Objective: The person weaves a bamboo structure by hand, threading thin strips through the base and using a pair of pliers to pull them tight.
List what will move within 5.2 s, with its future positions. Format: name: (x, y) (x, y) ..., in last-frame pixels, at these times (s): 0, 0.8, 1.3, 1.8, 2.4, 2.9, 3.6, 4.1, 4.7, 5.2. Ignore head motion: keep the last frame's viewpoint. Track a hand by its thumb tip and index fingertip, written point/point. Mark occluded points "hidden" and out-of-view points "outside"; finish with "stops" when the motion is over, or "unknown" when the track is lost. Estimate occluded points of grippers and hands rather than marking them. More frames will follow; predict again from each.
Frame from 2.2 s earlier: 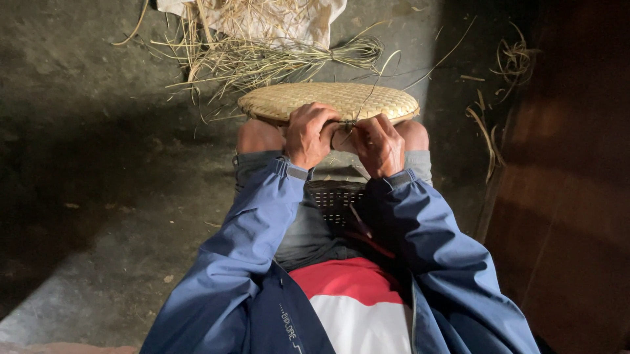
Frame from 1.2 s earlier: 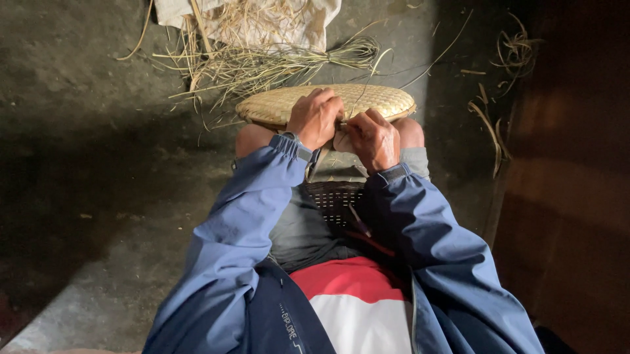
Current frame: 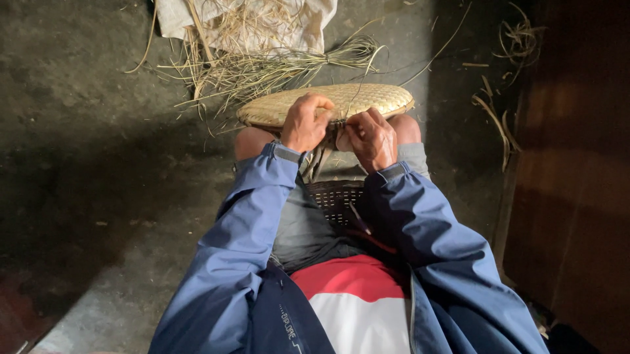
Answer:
long thin bamboo binding strip: (355, 95) (356, 93) (360, 94) (357, 95) (355, 99) (351, 101) (334, 113) (358, 102) (362, 101) (369, 103)
left hand: (330, 113)/(330, 108) (337, 112)/(335, 100) (338, 113)/(339, 100) (342, 121)/(344, 107) (341, 126)/(344, 107) (338, 118)/(332, 119) (336, 126)/(336, 116) (341, 127)/(340, 115) (338, 128)/(339, 122) (338, 134)/(337, 123)
right hand: (348, 128)/(350, 123) (350, 130)/(350, 125) (354, 117)/(356, 113) (350, 120)/(354, 118) (346, 122)/(350, 124) (345, 130)/(345, 130) (341, 100)/(342, 98) (379, 86)/(381, 87) (381, 90)/(381, 88) (407, 83)/(405, 89)

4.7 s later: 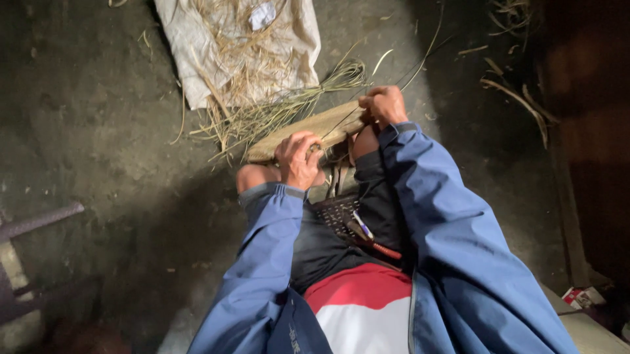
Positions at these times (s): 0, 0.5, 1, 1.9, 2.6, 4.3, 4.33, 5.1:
long thin bamboo binding strip: (343, 121) (348, 121) (396, 117) (448, 142) (455, 160) (425, 316) (473, 297) (483, 230)
left hand: (321, 150)/(320, 144) (322, 155)/(318, 146) (321, 165)/(318, 154) (435, 146)/(440, 131) (365, 260)/(376, 257) (287, 290)/(291, 291) (291, 289)/(294, 290) (303, 278)/(307, 286)
right hand: (356, 107)/(357, 105) (376, 95)/(377, 101) (415, 95)/(414, 102) (482, 124)/(476, 134) (572, 37)/(564, 48) outside outside (300, 124)/(298, 125)

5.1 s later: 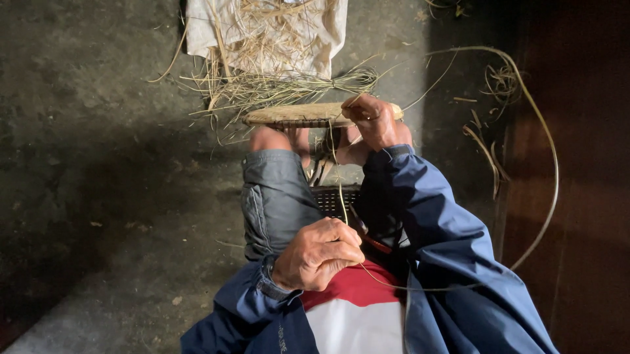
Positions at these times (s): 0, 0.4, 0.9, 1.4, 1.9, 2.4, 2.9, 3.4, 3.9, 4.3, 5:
round woven bamboo tray: (323, 114) (323, 114) (325, 117) (326, 112) (327, 115) (328, 117) (329, 113) (330, 110) (338, 106) (354, 105) (352, 104)
long thin bamboo binding strip: (532, 246) (529, 242) (536, 264) (538, 252) (540, 245) (531, 245) (495, 211) (442, 199) (379, 167) (434, 204) (463, 218)
left hand: (358, 255)/(360, 264) (361, 254)/(362, 263) (337, 199)/(356, 189) (331, 127)/(331, 111) (327, 140)/(322, 137) (337, 135)/(339, 134) (347, 134)/(340, 135) (346, 147)/(339, 149) (356, 123)/(355, 123) (362, 128)/(360, 119) (362, 127)/(361, 109)
right hand: (347, 111)/(346, 111) (347, 111)/(347, 109) (346, 119)/(344, 115) (349, 123)/(346, 118) (342, 122)/(342, 118) (342, 124)/(343, 122) (364, 130)/(362, 124) (344, 132)/(346, 128) (406, 221)/(409, 216) (500, 261)/(498, 261) (354, 143)/(344, 143)

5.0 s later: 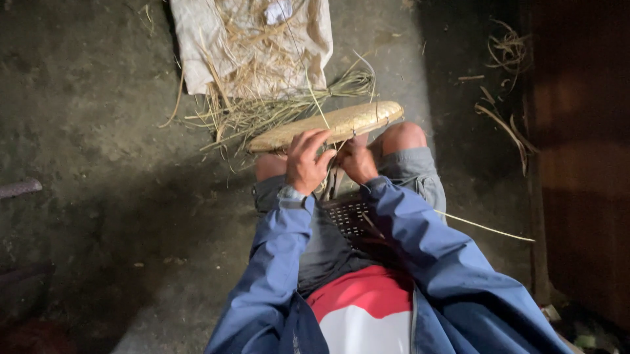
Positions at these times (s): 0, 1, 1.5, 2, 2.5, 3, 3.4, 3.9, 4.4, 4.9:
long thin bamboo binding strip: (463, 220) (477, 192) (462, 190) (442, 179) (324, 161) (393, 122) (412, 121) (435, 120) (437, 123) (342, 160)
left hand: (336, 149)/(330, 132) (333, 149)/(331, 149) (335, 152)/(332, 151) (333, 149)/(329, 146) (330, 151)/(326, 145) (328, 151)/(327, 150) (335, 149)/(332, 143) (332, 150)/(331, 145) (332, 148)/(329, 146) (337, 152)/(335, 147)
right hand: (343, 157)/(334, 158) (327, 146)/(326, 152) (329, 149)/(328, 148) (339, 159)/(337, 151) (309, 174)/(310, 168) (447, 118)/(438, 109) unknown

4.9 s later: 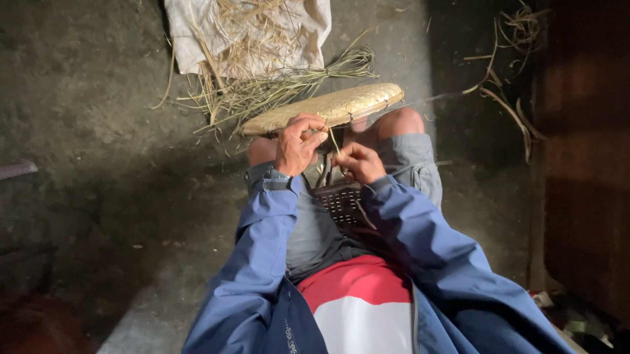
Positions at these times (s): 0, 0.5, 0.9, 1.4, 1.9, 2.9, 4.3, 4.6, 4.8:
round woven bamboo tray: (323, 108) (318, 109) (319, 110) (319, 111) (318, 111) (313, 114) (307, 113) stops
long thin bamboo binding strip: (335, 143) (334, 163) (333, 169) (352, 193) (587, 232) (406, 101) hidden hidden hidden
right hand: (334, 158)/(338, 159) (336, 203)/(341, 202) (334, 211)/(338, 212) (373, 238)/(371, 236) (431, 212)/(426, 197) (336, 126)/(345, 127) unknown

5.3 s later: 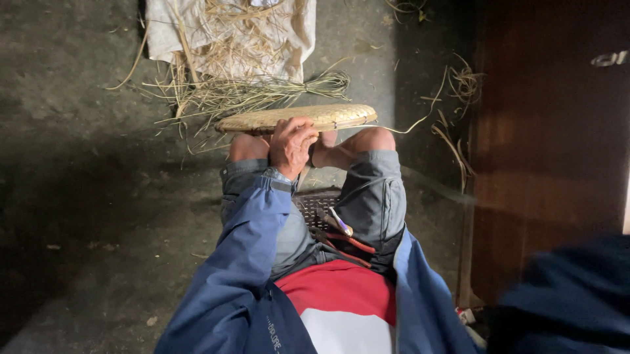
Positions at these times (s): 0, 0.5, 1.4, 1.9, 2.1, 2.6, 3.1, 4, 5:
long thin bamboo binding strip: (438, 188) (404, 164) (322, 213) (312, 213) (312, 215) (312, 212) (335, 141) (328, 146) (311, 101)
left hand: (316, 135)/(315, 138) (316, 139)/(311, 142) (310, 137)/(313, 143) (305, 141)/(300, 130) (304, 156)/(304, 150) (308, 142)/(308, 144) (312, 141)/(307, 144) (308, 141)/(306, 144) (314, 134)/(305, 134)
right hand: outside/(628, 26) (324, 118)/(323, 114) (316, 126)/(314, 125) (313, 125)/(316, 123) (315, 119)/(320, 118) (317, 126)/(322, 121) (317, 121)/(317, 114) (310, 125)/(310, 117) (312, 114)/(312, 111)

